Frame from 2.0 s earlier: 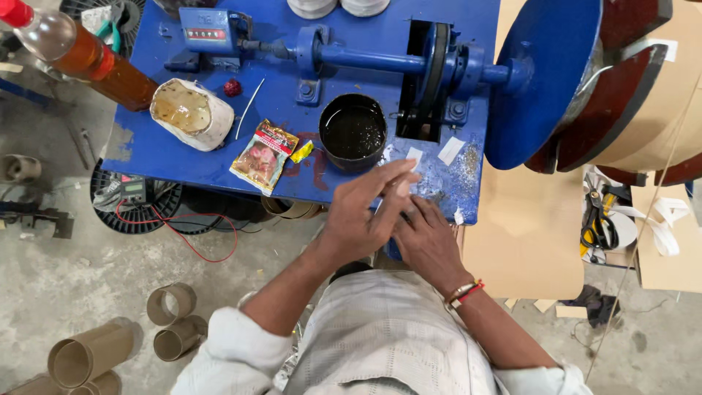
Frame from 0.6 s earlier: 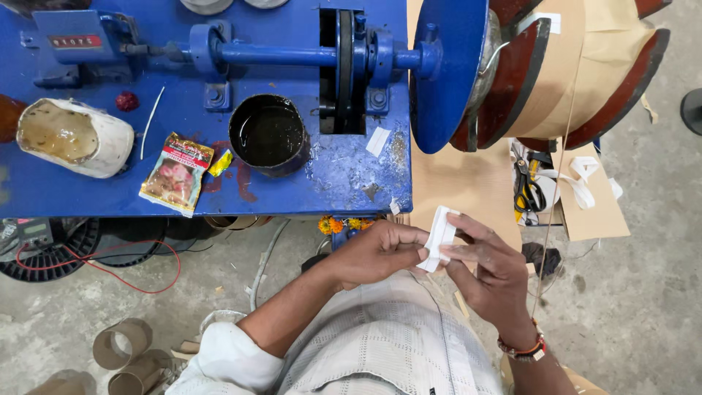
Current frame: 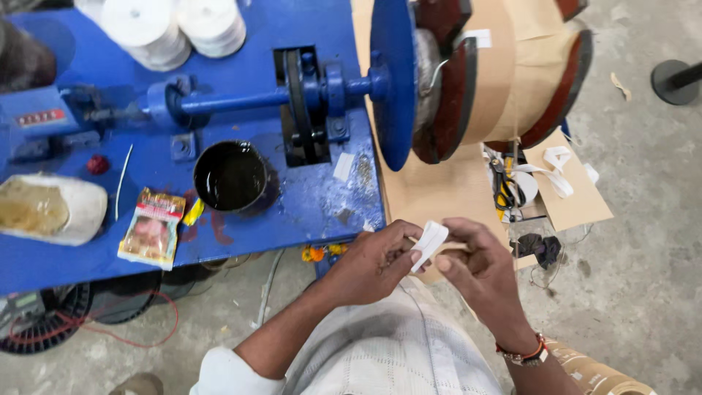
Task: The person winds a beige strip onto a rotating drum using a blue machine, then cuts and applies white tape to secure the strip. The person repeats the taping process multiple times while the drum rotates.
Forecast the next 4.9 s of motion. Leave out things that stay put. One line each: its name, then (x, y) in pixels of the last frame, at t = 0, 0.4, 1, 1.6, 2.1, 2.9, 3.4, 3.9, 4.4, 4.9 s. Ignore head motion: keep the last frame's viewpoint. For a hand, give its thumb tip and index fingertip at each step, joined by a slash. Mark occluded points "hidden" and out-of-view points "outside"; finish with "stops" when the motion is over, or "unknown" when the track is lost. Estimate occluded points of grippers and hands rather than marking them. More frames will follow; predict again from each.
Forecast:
long white tape trailing from a roll: (555, 171) (555, 171) (555, 171) (555, 171) (555, 171) (555, 171) (555, 171) (555, 171) (560, 166) (673, 160)
short white tape strip: (429, 244) (503, 225) (492, 207) (495, 41) (496, 19) (499, 29) (490, 16) (465, 9) (461, 8) (487, 7)
thin beige winding strip: (513, 187) (513, 187) (513, 187) (513, 187) (513, 187) (539, 144) (498, 149) (523, 182) stops
left hand: (417, 256)/(421, 241) (454, 233)/(461, 210) (487, 197)/(481, 209) (476, 26)/(461, 24) (470, 16)/(454, 18) (476, 25)/(466, 20) (460, 6)/(453, 7) outside outside outside
right hand: (439, 261)/(444, 226) (519, 228)/(518, 224) (513, 205)/(508, 208) (510, 30)/(521, 35) (527, 1)/outside (514, 163)/(501, 151) (471, 161)/(459, 153) (516, 203)/(511, 204) (560, 165)/(578, 157) outside

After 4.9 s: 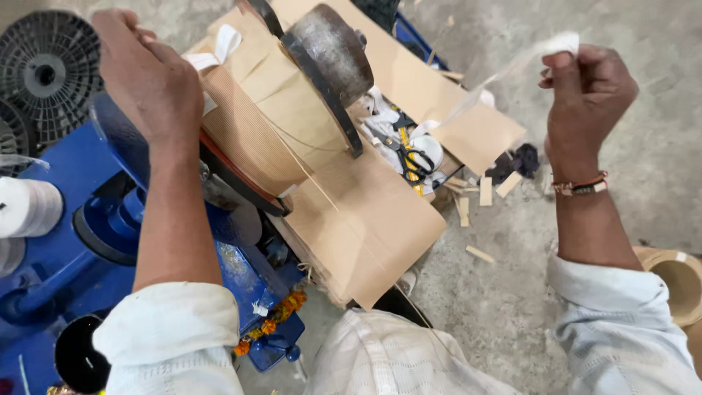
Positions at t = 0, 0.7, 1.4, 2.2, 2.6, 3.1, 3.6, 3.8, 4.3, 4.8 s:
large black scissors: (406, 154) (406, 154) (406, 154) (399, 152) (462, 142) (478, 238) (413, 337) (345, 336) (403, 291) (494, 112)
long white tape trailing from a roll: (505, 72) (538, 129) (414, 253) (343, 277) (241, 305) outside outside (187, 379) (259, 340) (348, 211)
short white tape strip: (217, 49) (229, 38) (216, 43) stops
left hand: (136, 45)/(136, 31) (182, 18)/(170, 14) (401, 239)/(409, 246) outside/(259, 389) outside outside outside outside/(191, 391) (265, 366)/(269, 333) (308, 282)/(337, 282)
right hand: (561, 53)/(566, 53) (672, 32)/(671, 27) (421, 319)/(419, 316) (405, 171)/(399, 148) (476, 154)/(474, 135) (501, 339)/(465, 249) (433, 358)/(416, 321) (405, 387)/(359, 324) (450, 343)/(396, 276) (529, 142)/(478, 147)

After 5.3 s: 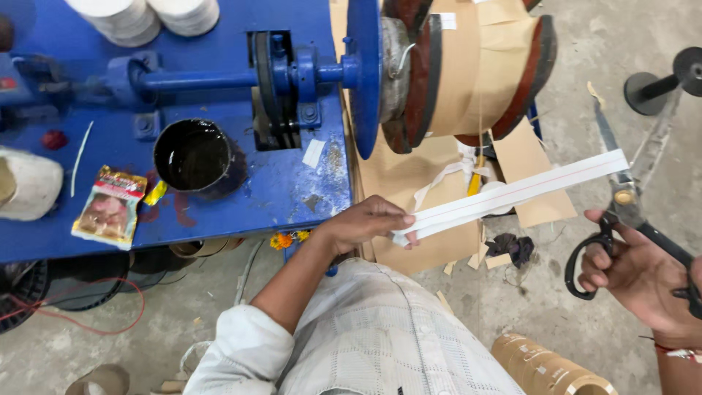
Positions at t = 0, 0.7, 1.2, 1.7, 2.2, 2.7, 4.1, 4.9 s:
large black scissors: (623, 200) (612, 215) (595, 245) (501, 295) (516, 295) (532, 268) (629, 211) (604, 228)
long white tape trailing from a roll: (516, 193) (491, 204) (437, 225) (455, 222) (457, 219) (473, 212) (440, 222) (438, 209)
short white tape strip: hidden hidden hidden hidden hidden hidden (562, 164) (387, 217)
left hand: (413, 221)/(416, 240) (404, 227)/(388, 227) (405, 242)/(414, 238) (443, 246)/(476, 209) (450, 246)/(476, 208) (473, 223)/(474, 209) (504, 194)/(523, 198) (390, 218)/(393, 234)
right hand: (678, 245)/(588, 217) outside/(579, 236) (641, 308)/(574, 262) (533, 355)/(508, 301) (549, 353)/(506, 305) (583, 329)/(500, 265) (663, 230)/(599, 233) (611, 281)/(578, 247)

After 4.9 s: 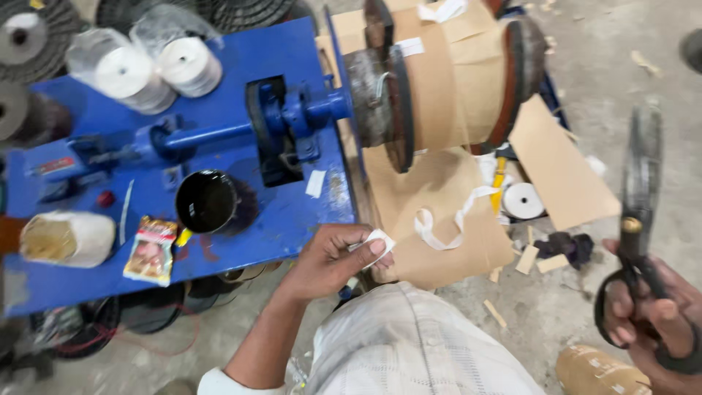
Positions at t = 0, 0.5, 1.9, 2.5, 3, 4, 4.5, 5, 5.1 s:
large black scissors: (633, 230) (557, 229) (543, 185) (545, 190) stops
short white tape strip: (378, 244) (276, 207) (402, 254) (451, 254) (450, 272) (476, 273) (392, 247) (392, 217) (398, 231)
short white tape strip: hidden hidden (396, 265) (437, 277) (422, 293) (407, 250) hidden hidden hidden
short white tape strip: hidden (293, 208) (282, 227) stops
left hand: (380, 245)/(389, 259) (284, 227)/(287, 235) (398, 275)/(404, 252) (436, 288)/(452, 259) (442, 309)/(448, 278) (407, 261)/(419, 253) (389, 229)/(393, 230) (398, 218)/(404, 217) (400, 222)/(408, 219)
right hand: (648, 291)/(612, 252) (565, 259)/(547, 245) (535, 211)/(528, 185) (472, 259)/(466, 250) (468, 274)/(473, 266) (497, 272)/(503, 259) (477, 195)/(485, 181) (431, 194)/(434, 177) (436, 197)/(439, 179)

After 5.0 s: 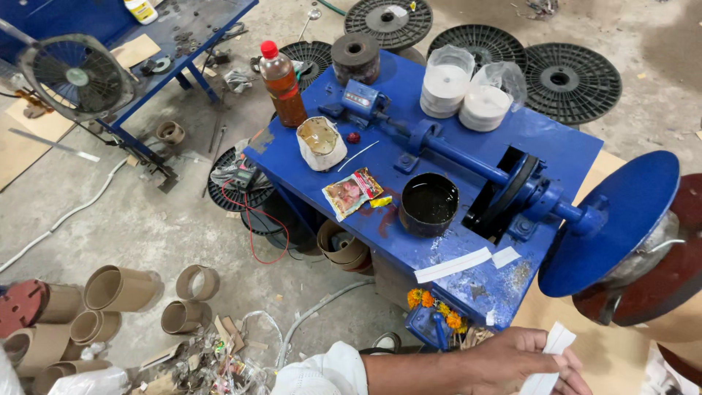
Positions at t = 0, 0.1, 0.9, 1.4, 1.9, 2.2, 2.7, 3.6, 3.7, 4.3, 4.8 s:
short white tape strip: (548, 357) (547, 373) outside outside outside outside outside outside outside outside outside
short white tape strip: hidden hidden (543, 376) outside outside outside outside (592, 394) (596, 393) hidden hidden
left hand: (556, 363)/(562, 369) (556, 369)/(567, 374) outside outside outside outside outside outside outside outside outside
right hand: (612, 379)/(630, 368) (617, 387)/(635, 376) outside outside outside outside outside outside outside outside outside

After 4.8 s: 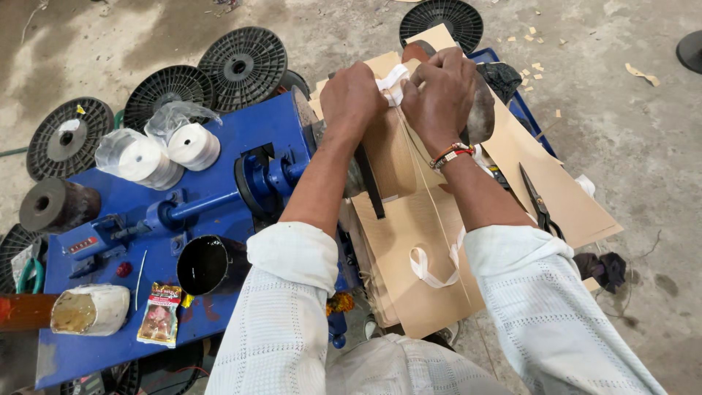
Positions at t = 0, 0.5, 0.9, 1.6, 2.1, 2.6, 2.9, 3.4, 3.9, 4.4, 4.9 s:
short white tape strip: (395, 94) (399, 87) (396, 93) (347, 79) (347, 79) hidden hidden hidden hidden hidden hidden
short white tape strip: hidden hidden hidden (328, 199) (305, 130) (331, 200) (314, 147) (329, 179) (336, 218) (378, 263) (409, 270)
thin beige winding strip: (430, 197) (422, 181) (422, 182) (422, 183) (430, 215) (426, 200) (431, 213) (428, 186) (417, 197) (415, 209) (415, 209)
left hand: (380, 94)/(368, 86) (376, 89)/(370, 82) (376, 90)/(373, 81) (330, 176)/(310, 156) (312, 128)/(307, 123) (331, 180)/(310, 156) (319, 141)/(311, 125) (334, 172)/(312, 143) (320, 191)/(363, 184) (363, 241)/(387, 212) (394, 286)/(397, 271)
right hand: (405, 83)/(414, 90) (423, 180)/(428, 165) (424, 194)/(418, 183) (426, 196)/(420, 188) (435, 229)/(431, 218) (431, 211)/(426, 200) (435, 224)/(431, 214) (430, 199)/(422, 192) (416, 211)/(423, 191) (377, 264)/(387, 238) (418, 257)/(418, 245)

